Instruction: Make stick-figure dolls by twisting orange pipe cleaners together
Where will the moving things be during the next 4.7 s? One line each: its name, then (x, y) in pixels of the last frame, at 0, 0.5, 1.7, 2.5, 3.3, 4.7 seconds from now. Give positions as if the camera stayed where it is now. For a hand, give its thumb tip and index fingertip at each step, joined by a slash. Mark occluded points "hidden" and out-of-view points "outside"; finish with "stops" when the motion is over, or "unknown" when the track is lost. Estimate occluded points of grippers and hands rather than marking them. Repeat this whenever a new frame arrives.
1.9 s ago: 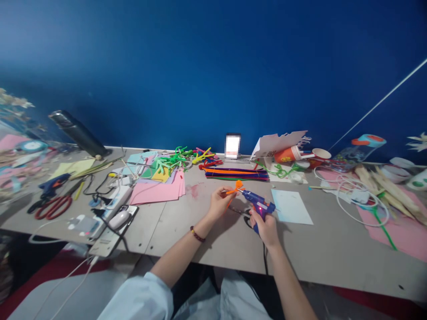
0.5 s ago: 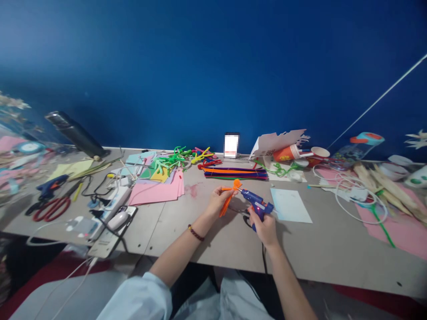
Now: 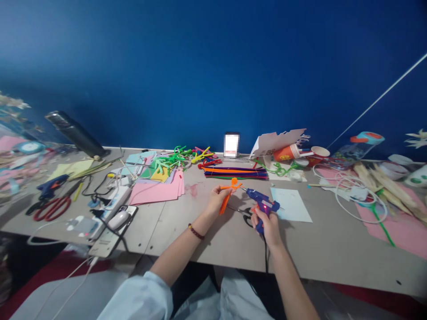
orange pipe-cleaner stick figure: (231, 189) (228, 189) (222, 187) (231, 190) stops
blue hot glue gun: (263, 203) (290, 210) (302, 211) stops
left hand: (232, 188)/(228, 189) (230, 187)/(227, 188) (225, 182)/(222, 183) (233, 188)/(229, 188) stops
right hand: (256, 208)/(253, 211) (290, 219)/(280, 208) (308, 222)/(309, 218) (241, 190)/(238, 188) (243, 191)/(241, 193) (243, 189)/(241, 192)

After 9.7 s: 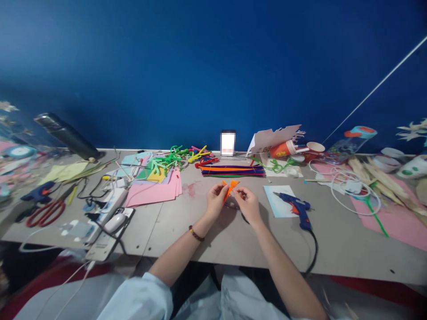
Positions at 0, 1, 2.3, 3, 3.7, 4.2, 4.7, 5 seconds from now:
left hand: (230, 186)/(227, 188) (233, 187)/(230, 190) (237, 191)/(234, 192) (229, 187)/(229, 186) stops
right hand: (235, 191)/(235, 195) (234, 190)/(234, 192) (241, 188)/(238, 188) (245, 185)/(243, 186) (238, 189)/(237, 188) (240, 189)/(238, 189) (242, 187)/(241, 188) (250, 184)/(243, 184)

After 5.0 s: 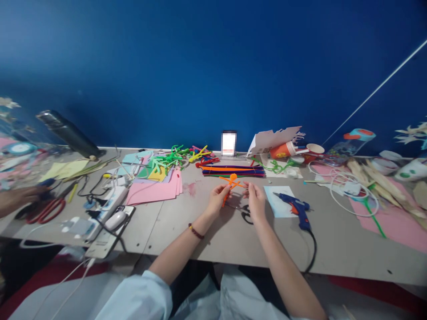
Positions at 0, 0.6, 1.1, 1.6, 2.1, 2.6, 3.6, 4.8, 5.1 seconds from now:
orange pipe-cleaner stick figure: (230, 185) (230, 187) (235, 185) (236, 188) (236, 189) (237, 190) (239, 182) (236, 183) (236, 191)
left hand: (232, 186)/(231, 189) (231, 187)/(230, 190) (232, 187)/(232, 190) (229, 190)/(232, 191) (231, 192)/(233, 193) (229, 192)/(233, 192) (228, 188)/(228, 195) (223, 189)/(228, 191) (230, 187)/(229, 189)
right hand: (250, 184)/(243, 184) (240, 187)/(239, 188) (243, 188)/(245, 183) (244, 187)/(240, 187) (246, 188)/(240, 185) (237, 189)/(237, 191) (245, 186)/(247, 185) (244, 186)/(243, 184) (242, 189)/(242, 190)

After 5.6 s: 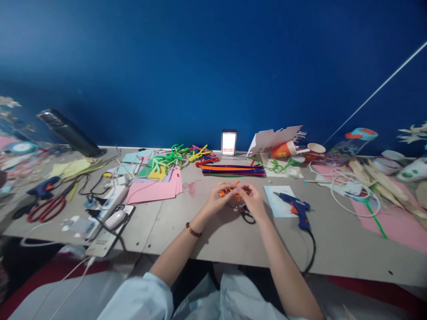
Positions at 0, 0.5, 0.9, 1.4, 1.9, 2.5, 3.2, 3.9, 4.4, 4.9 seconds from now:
orange pipe-cleaner stick figure: (231, 191) (233, 191) (233, 192) (238, 184) (236, 186) (235, 188) (223, 187) (228, 188) (223, 185) (215, 182)
left hand: (234, 192)/(236, 190) (232, 192)/(236, 194) (202, 175)/(205, 180) (204, 177)/(204, 184) (206, 181)/(209, 179) (235, 190)/(235, 190) (227, 183)/(224, 187) (232, 187)/(228, 189) (226, 182)/(224, 184) (216, 177)/(214, 182)
right hand: (239, 187)/(240, 190) (236, 189)/(237, 191) (247, 189)/(246, 186) (248, 187)/(247, 182) (246, 186)/(246, 180) (242, 186)/(240, 184) (243, 184)/(239, 186) (238, 188)/(238, 189) (242, 190)/(239, 187) (228, 194)/(222, 192)

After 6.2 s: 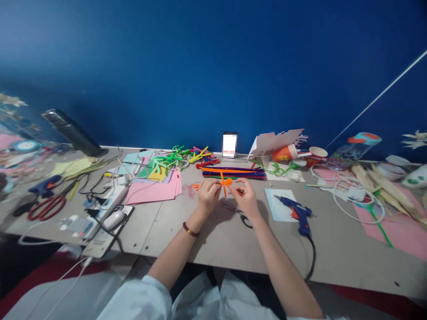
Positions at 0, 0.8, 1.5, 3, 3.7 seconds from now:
orange pipe-cleaner stick figure: (220, 183) (222, 185) (221, 186) (227, 188) (228, 188)
short orange pipe-cleaner piece: (235, 188) hidden hidden (235, 200) (235, 203)
right hand: (230, 187)/(235, 181) (229, 188)/(234, 174) (227, 190)/(227, 187) (230, 192)/(229, 188) (230, 192)/(231, 189)

